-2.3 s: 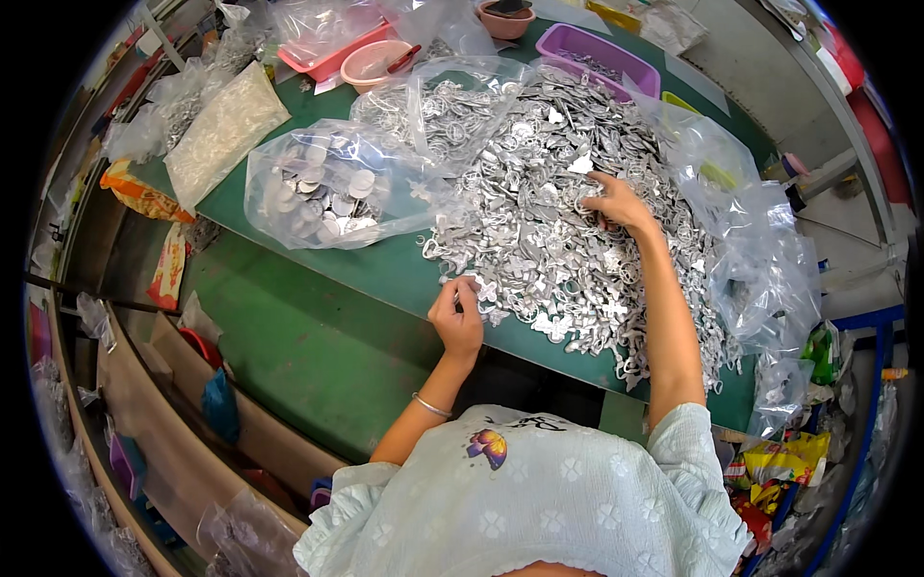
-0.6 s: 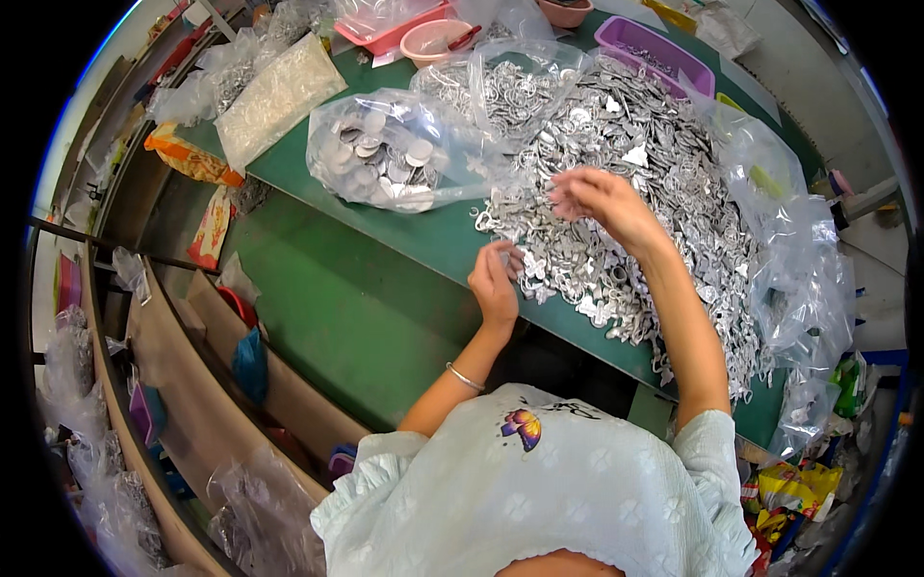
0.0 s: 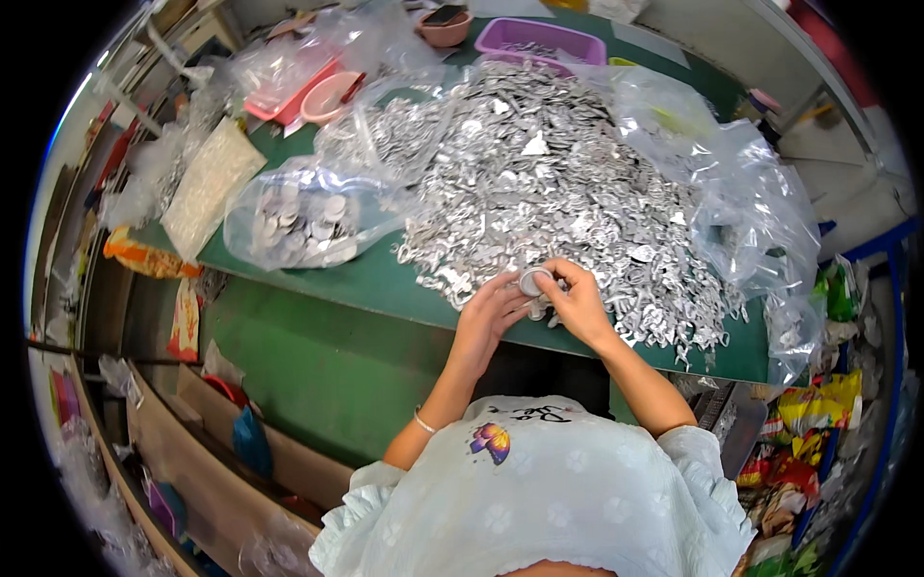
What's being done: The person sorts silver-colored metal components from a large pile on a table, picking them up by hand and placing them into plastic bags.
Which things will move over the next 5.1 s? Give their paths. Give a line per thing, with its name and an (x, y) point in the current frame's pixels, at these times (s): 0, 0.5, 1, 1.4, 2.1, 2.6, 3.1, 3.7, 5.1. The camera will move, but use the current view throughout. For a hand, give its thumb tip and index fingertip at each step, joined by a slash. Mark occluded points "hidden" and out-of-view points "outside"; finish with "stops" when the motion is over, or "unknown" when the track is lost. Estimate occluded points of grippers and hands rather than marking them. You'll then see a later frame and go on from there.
round silver metal disc: (533, 281) (642, 134) stops
handful of small silver metal parts: hidden hidden hidden hidden hidden hidden hidden (464, 220) (547, 321)
left hand: (501, 289)/(515, 272) (495, 289)/(499, 274) (521, 262)/(521, 234) (517, 250)/(523, 225) (566, 245)/(569, 232) (515, 258)/(538, 247) (484, 246)/(494, 231) (469, 228)/(463, 209) (549, 296)/(563, 304)
right hand: (537, 279)/(540, 272) (662, 148)/(659, 137) (589, 214)/(603, 199) (561, 252)/(560, 229) (583, 246)/(606, 222) (540, 293)/(549, 264) (616, 245)/(614, 231) (610, 230)/(607, 222) (578, 236)/(580, 225)

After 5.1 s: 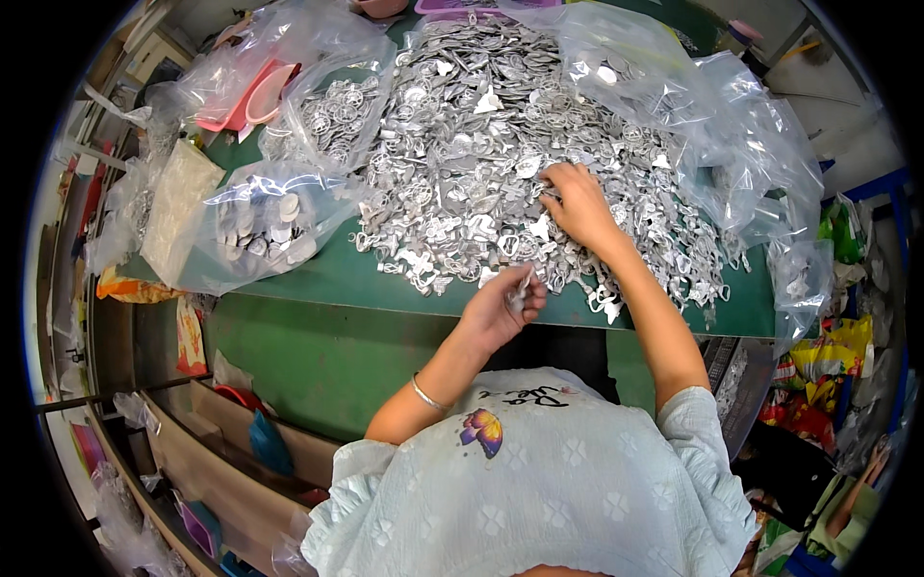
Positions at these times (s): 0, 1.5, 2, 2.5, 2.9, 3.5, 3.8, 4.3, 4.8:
handful of small silver metal parts: (520, 293) (527, 326) (522, 327) (521, 324) (521, 333) stops
left hand: (519, 265)/(535, 272) (525, 293)/(548, 282) (527, 287)/(544, 289) (519, 285)/(538, 289) (526, 303)/(537, 298) (526, 314)/(541, 300) (525, 306)/(542, 292) stops
right hand: (546, 194)/(546, 182) (570, 252)/(570, 244) (556, 218)/(554, 211) (542, 261)/(543, 244) (585, 214)/(586, 198) (569, 210)/(576, 202) (555, 244)/(560, 235) stops

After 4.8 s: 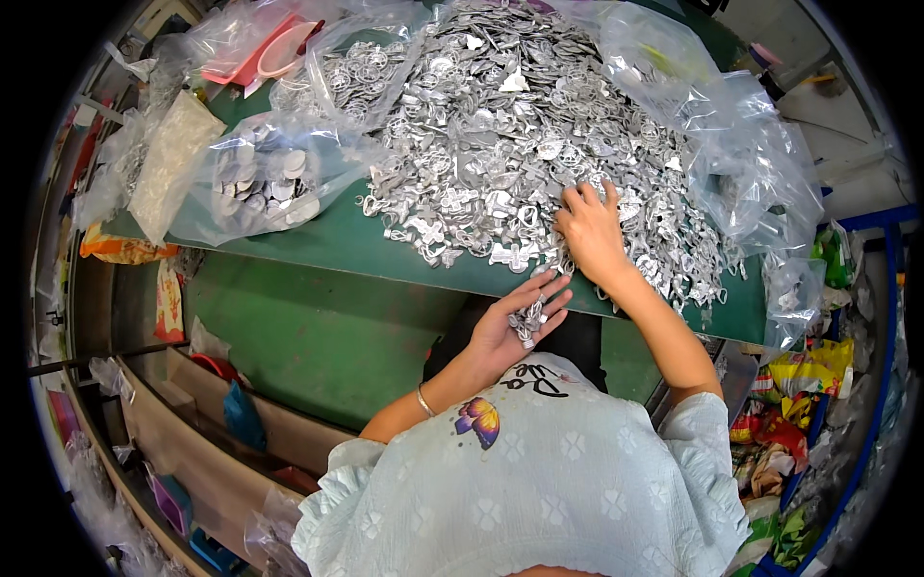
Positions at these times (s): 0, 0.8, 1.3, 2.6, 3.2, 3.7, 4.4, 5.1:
handful of small silver metal parts: (527, 319) (522, 313) (516, 312) (497, 303) (480, 317) (477, 306) (467, 305) (487, 234)
left hand: (536, 291)/(551, 273) (525, 282)/(534, 259) (513, 276)/(531, 269) (489, 274)/(500, 258) (478, 296)/(485, 271) (469, 284)/(469, 260) (456, 280)/(453, 261) (461, 224)/(475, 207)
right hand: (564, 224)/(566, 220) (557, 254)/(561, 256) (545, 262)/(556, 254) (497, 223)/(505, 212) (475, 252)/(469, 227) (485, 241)/(475, 227) (489, 242)/(484, 237) (492, 242)/(492, 205)

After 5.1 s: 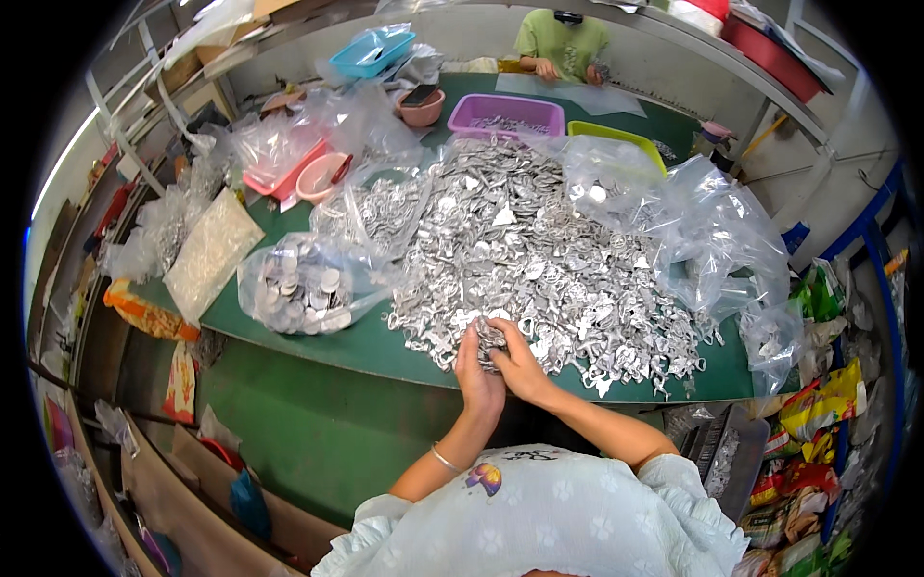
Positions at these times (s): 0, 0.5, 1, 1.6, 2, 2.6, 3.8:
handful of small silver metal parts: (489, 343) (540, 308) (568, 307) (591, 305) (605, 303) (615, 313) (618, 314)
left hand: (468, 336)/(479, 322) (553, 315)/(545, 279) (583, 310)/(574, 275) (555, 316)/(555, 296) (614, 331)/(618, 301) outside outside
right hand: (493, 350)/(492, 320) (556, 296)/(536, 286) (578, 296)/(559, 284) (617, 286)/(595, 271) (620, 288)/(602, 277) (627, 295)/(617, 285) (631, 295)/(620, 285)

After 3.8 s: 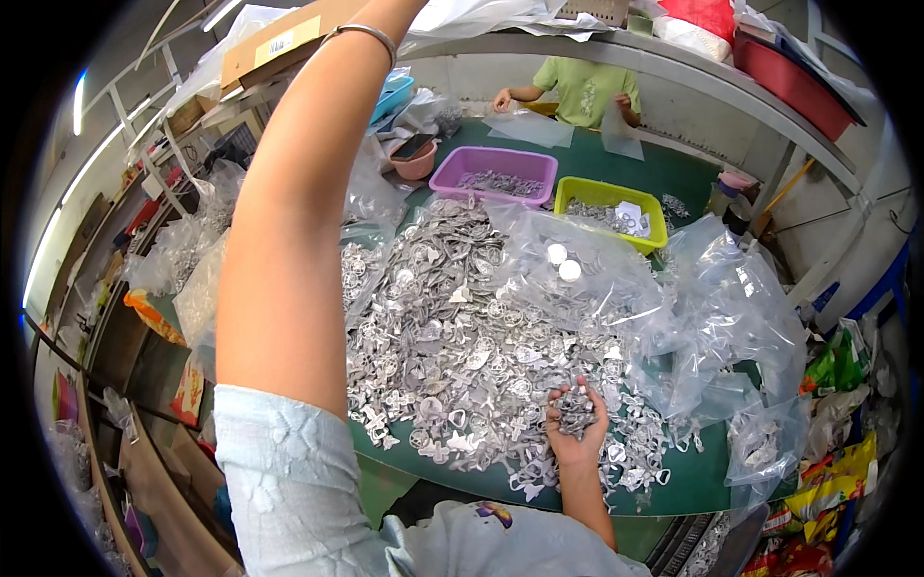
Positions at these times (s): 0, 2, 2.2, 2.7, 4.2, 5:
handful of small silver metal parts: (573, 411) (574, 402) (574, 402) hidden (556, 427) (650, 440)
clear plastic zip bag: (469, 14) (624, 7) (611, 95) (547, 341) (445, 434) (544, 426)
stack of empty plastic bags: (498, 17) (448, 88) (449, 247) (446, 263) stops
left hand: outside outside (723, 8)/(740, 8) (613, 437)/(625, 447) (457, 415)/(455, 417) (597, 348)/(589, 312)
right hand: (592, 391)/(582, 379) (592, 385)/(581, 373) (593, 381)/(582, 369) (618, 383)/(606, 367) (578, 405)/(561, 388) (674, 426)/(669, 404)

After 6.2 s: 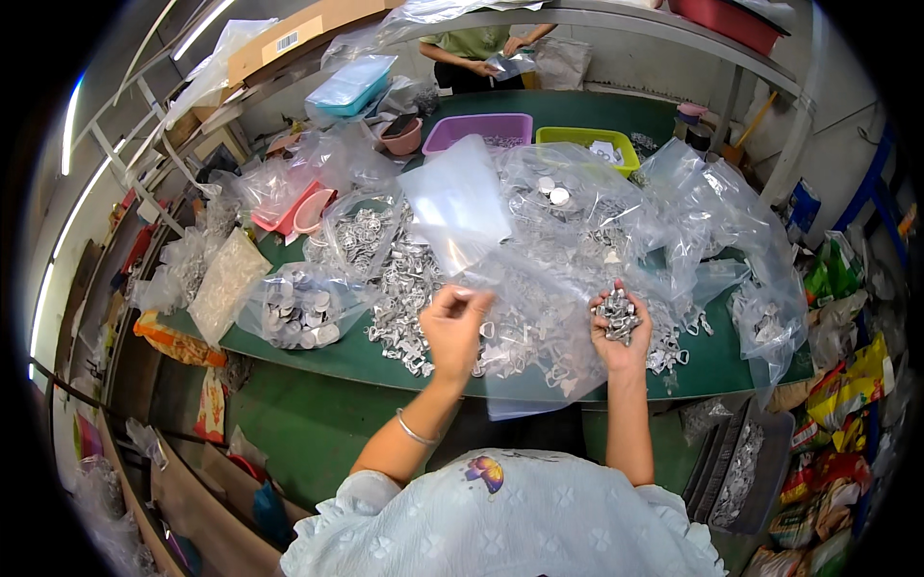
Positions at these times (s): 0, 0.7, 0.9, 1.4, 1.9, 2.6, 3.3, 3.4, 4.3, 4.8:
handful of small silver metal parts: (616, 314) (657, 304) (626, 324) (539, 299) (413, 310) (384, 319) (348, 249) (351, 244) hidden hidden
clear plastic zip bag: (534, 329) (525, 291) (532, 315) (536, 315) (412, 202) (397, 296) (366, 177) (359, 133) (381, 182) (372, 177)
stack of empty plastic bags: (456, 199) (456, 199) (456, 199) (456, 199) (456, 199) (456, 199) (456, 199) (456, 199) (459, 212) (471, 245)
left hand: (487, 292)/(481, 299) (594, 311)/(590, 301) (585, 319)/(583, 313) (637, 346)/(637, 329) (312, 88)/(315, 89) (435, 320)/(400, 287) (287, 139)/(291, 125) (282, 97)/(288, 85) (342, 177)/(310, 172) (448, 251)/(430, 252)
right hand: (630, 294)/(617, 281) (668, 278)/(650, 263) (630, 294)/(609, 287) (555, 282)/(536, 274) (477, 164)/(479, 109) (428, 235)/(419, 243) (439, 57)/(425, 61) (441, 29)/(425, 34) (492, 201)/(512, 170) (510, 217)/(500, 215)

